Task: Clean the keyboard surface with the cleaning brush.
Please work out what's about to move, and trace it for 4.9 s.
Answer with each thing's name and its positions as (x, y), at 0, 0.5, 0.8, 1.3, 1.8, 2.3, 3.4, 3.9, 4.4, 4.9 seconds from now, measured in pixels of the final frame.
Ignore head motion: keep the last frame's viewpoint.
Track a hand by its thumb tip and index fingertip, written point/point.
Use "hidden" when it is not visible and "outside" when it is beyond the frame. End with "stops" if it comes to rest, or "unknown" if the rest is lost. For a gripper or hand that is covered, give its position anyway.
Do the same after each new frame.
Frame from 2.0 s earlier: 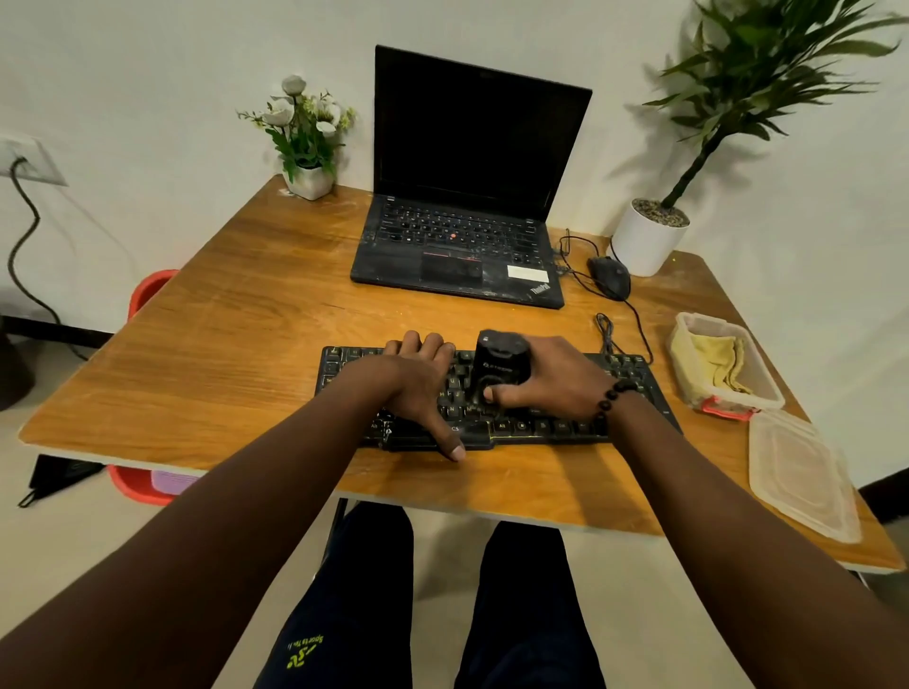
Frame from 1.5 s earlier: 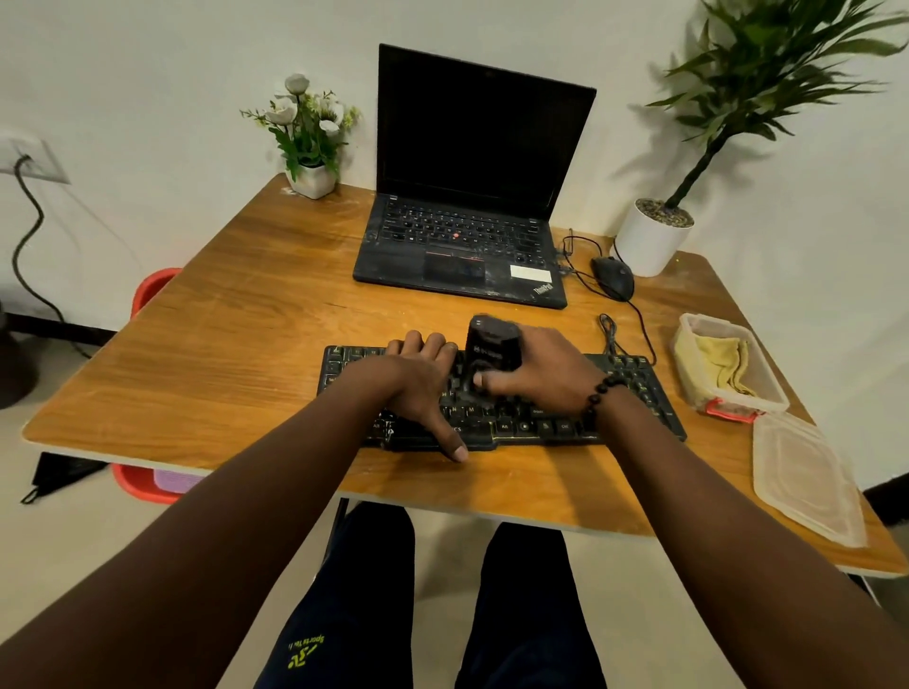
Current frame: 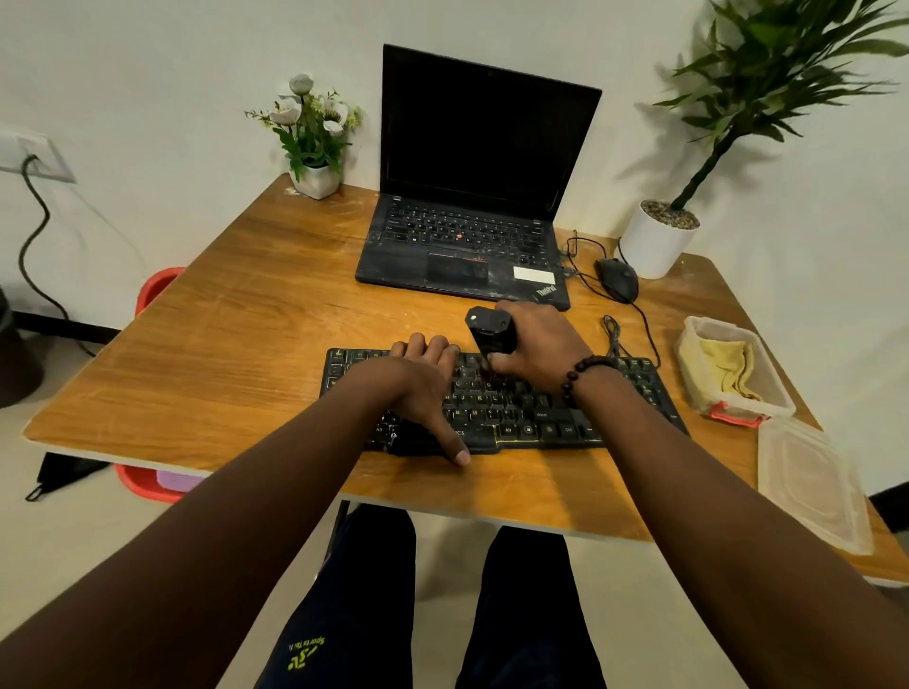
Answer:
black cleaning brush: (491, 335) (492, 328) (487, 321) (476, 335) (459, 324) (480, 332) (473, 366) (493, 364) (498, 401) (533, 395)
left hand: (464, 460)/(458, 344) (465, 460)/(457, 345) (457, 460)/(456, 343) (422, 460)/(431, 346) (430, 465)/(430, 351) (431, 463)/(432, 353) (430, 467)/(432, 354) (427, 462)/(433, 351) (428, 466)/(432, 351) (436, 461)/(437, 349)
right hand: (482, 359)/(491, 328) (488, 350)/(491, 315) (483, 343)/(488, 309) (466, 357)/(470, 319) (452, 348)/(456, 312) (463, 357)/(481, 334) (454, 393)/(468, 370) (467, 373)/(485, 363) (472, 412)/(486, 405) (505, 405)/(527, 392)

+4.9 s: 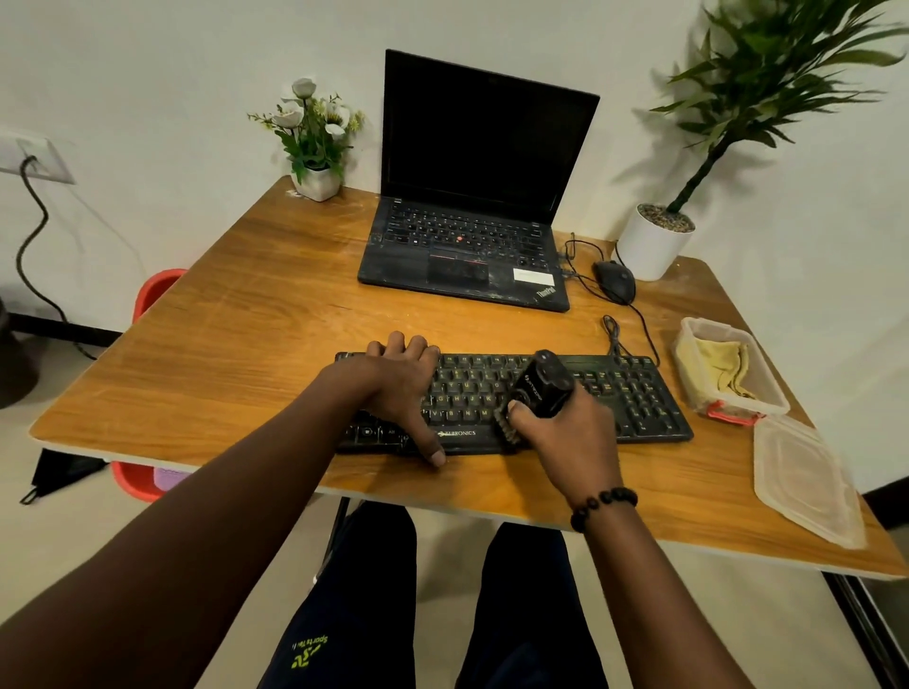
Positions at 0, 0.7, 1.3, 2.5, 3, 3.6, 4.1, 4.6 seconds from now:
black cleaning brush: (535, 393) (550, 421) (514, 427) (494, 405) (473, 394) (460, 400) (446, 416) (449, 416)
black external keyboard: (508, 401) (533, 401) stops
right hand: (509, 403)/(530, 390) (518, 428)/(544, 420) (488, 439)/(510, 427) (467, 414)/(488, 399) (449, 416)/(469, 388) (455, 428)/(453, 389) (449, 444)/(434, 409) (449, 444)/(433, 412)

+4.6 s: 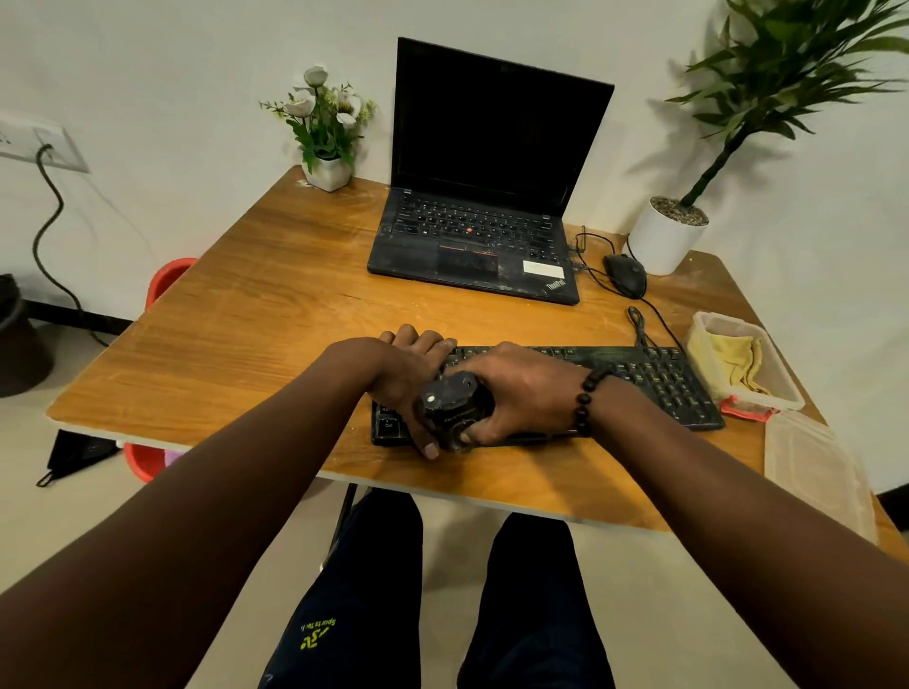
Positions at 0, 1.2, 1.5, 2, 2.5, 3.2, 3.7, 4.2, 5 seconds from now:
black cleaning brush: (456, 405) (455, 389) (458, 389) (471, 375) (477, 383) (521, 354) (525, 352) (521, 339) (501, 329)
right hand: (456, 433)/(440, 401) (455, 418)/(439, 380) (460, 419)/(447, 379) (467, 410)/(458, 374) (466, 416)/(459, 376) (510, 377)/(511, 342) (510, 375)/(514, 337) (512, 365)/(515, 329) (491, 353)/(496, 317)

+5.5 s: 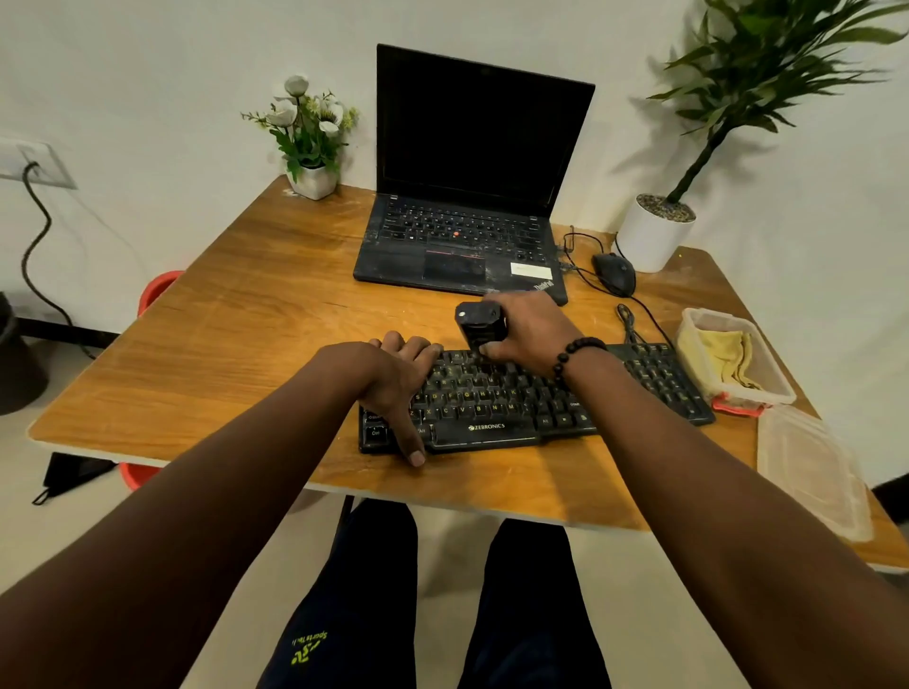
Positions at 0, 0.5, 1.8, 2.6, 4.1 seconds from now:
black cleaning brush: (481, 325) (486, 341) (508, 326) (478, 327) (507, 315)
right hand: (479, 349)/(481, 314) (483, 367)/(482, 334) (498, 348)/(503, 311) (466, 349)/(472, 313) (491, 340)/(504, 300)

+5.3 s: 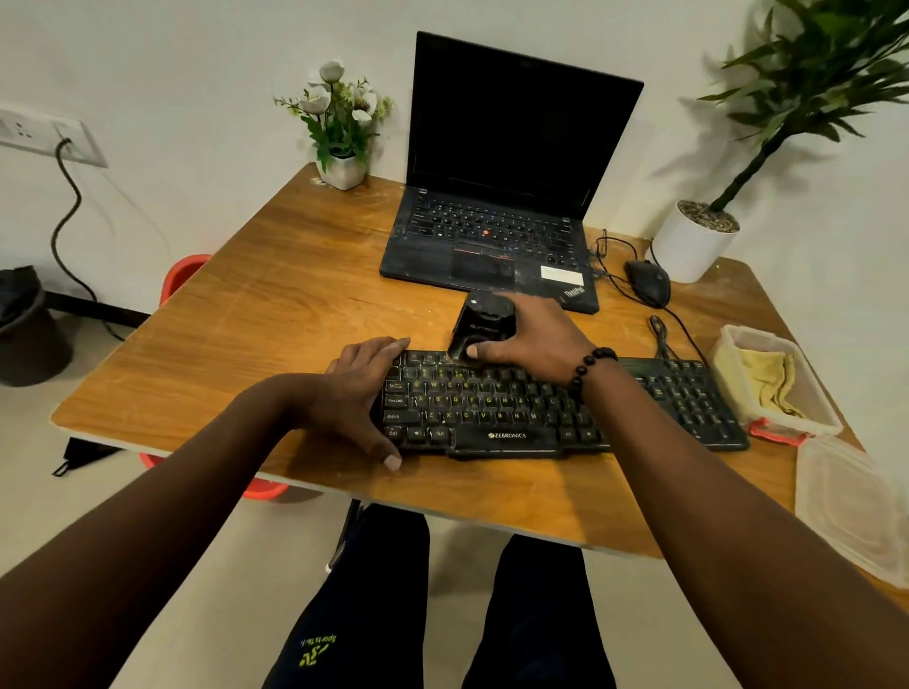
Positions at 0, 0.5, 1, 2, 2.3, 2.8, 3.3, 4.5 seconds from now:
black cleaning brush: (481, 325) (478, 335) (482, 331) (441, 318) (443, 316) (463, 328) (477, 351) (497, 362)
right hand: (470, 351)/(475, 315) (468, 359)/(471, 328) (480, 354)/(479, 326) (433, 347)/(436, 314) (432, 342)/(436, 303) (446, 355)/(454, 319) (465, 371)/(469, 335) (474, 383)/(488, 347)

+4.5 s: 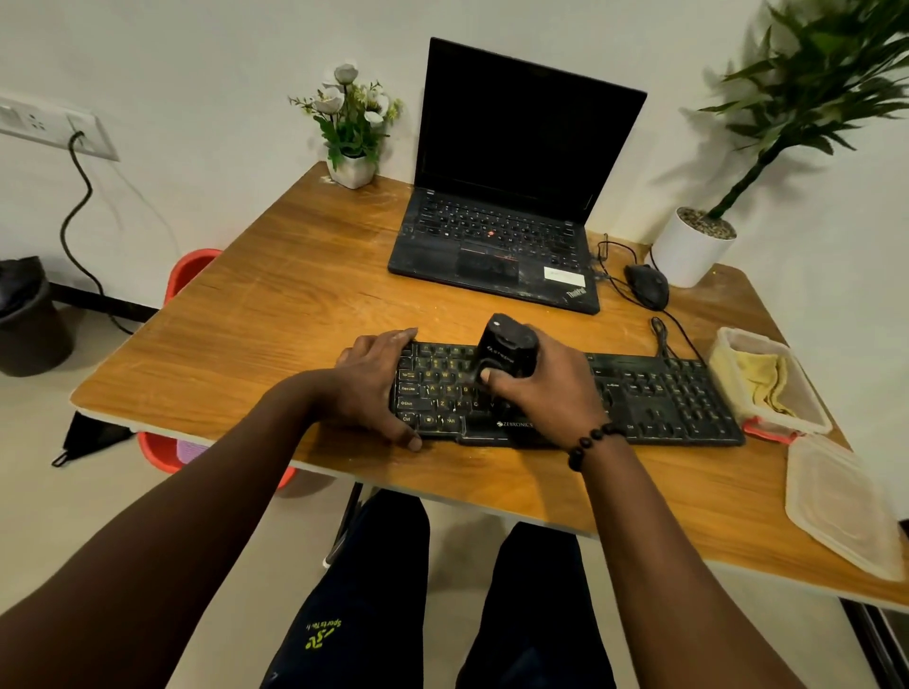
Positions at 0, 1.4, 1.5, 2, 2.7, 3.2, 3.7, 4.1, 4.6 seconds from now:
black cleaning brush: (504, 355) (482, 370) (474, 382) (478, 410) (474, 396) (492, 411) (495, 397) (497, 393) (450, 389)
right hand: (481, 374)/(495, 341) (460, 393)/(471, 352) (452, 406)/(461, 365) (453, 418)/(476, 392) (445, 407)/(467, 385) (462, 409)/(485, 401) (467, 401)/(487, 386) (460, 399)/(479, 390) (437, 424)/(436, 381)

